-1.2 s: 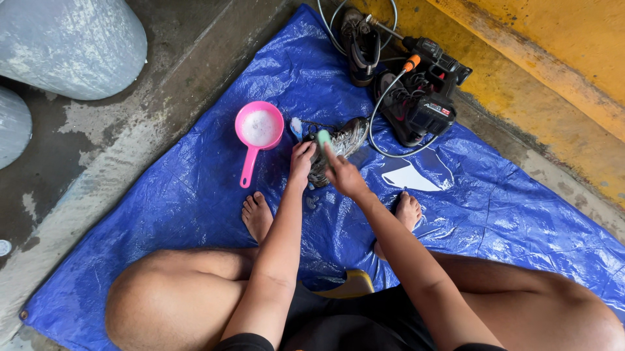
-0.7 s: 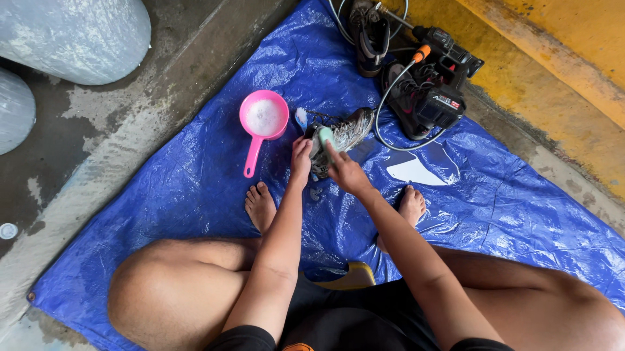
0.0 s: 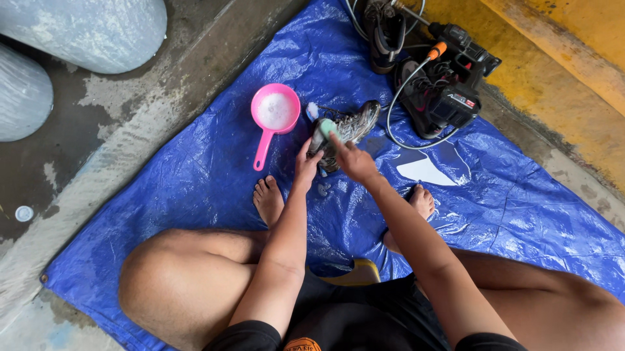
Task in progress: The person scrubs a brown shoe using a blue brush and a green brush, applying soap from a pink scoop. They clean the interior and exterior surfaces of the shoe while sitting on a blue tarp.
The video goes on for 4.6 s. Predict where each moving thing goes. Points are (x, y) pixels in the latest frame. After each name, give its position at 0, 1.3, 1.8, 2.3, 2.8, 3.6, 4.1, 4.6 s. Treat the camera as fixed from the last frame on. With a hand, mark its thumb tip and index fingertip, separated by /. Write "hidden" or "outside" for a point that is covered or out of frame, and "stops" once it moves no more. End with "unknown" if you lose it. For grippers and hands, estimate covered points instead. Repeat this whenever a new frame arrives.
green scrub brush: (330, 132) (324, 139) (338, 139) (344, 128) (349, 127) (329, 154) (352, 134) (356, 138)
left hand: (330, 148)/(316, 130) (331, 152)/(319, 135) (332, 146)/(313, 116) (341, 140)/(324, 123) (344, 131)/(333, 127) (336, 131)/(331, 136) (330, 145)/(325, 133) (335, 138)/(331, 129)
right hand: (331, 157)/(323, 132) (339, 158)/(322, 139) (344, 163)/(334, 140) (341, 150)/(343, 126) (335, 149)/(345, 126) (319, 176)/(329, 150) (341, 153)/(349, 133) (348, 158)/(356, 139)

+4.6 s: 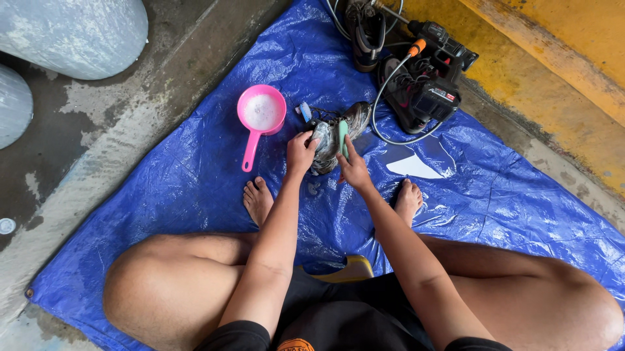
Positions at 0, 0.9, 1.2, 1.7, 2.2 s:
soapy brown shoe: (337, 134) (335, 132) (340, 128) (340, 124) (334, 112)
green scrub brush: (344, 137) (316, 149) (325, 144) (334, 134) (333, 118)
left hand: (322, 138)/(318, 129) (315, 137)/(317, 140) (324, 128)/(324, 139) (319, 123)/(323, 129) (308, 108)/(313, 115)
right hand: (337, 157)/(343, 138) (316, 173)/(316, 148) (324, 166)/(326, 139) (331, 158)/(336, 131) (332, 144)/(334, 115)

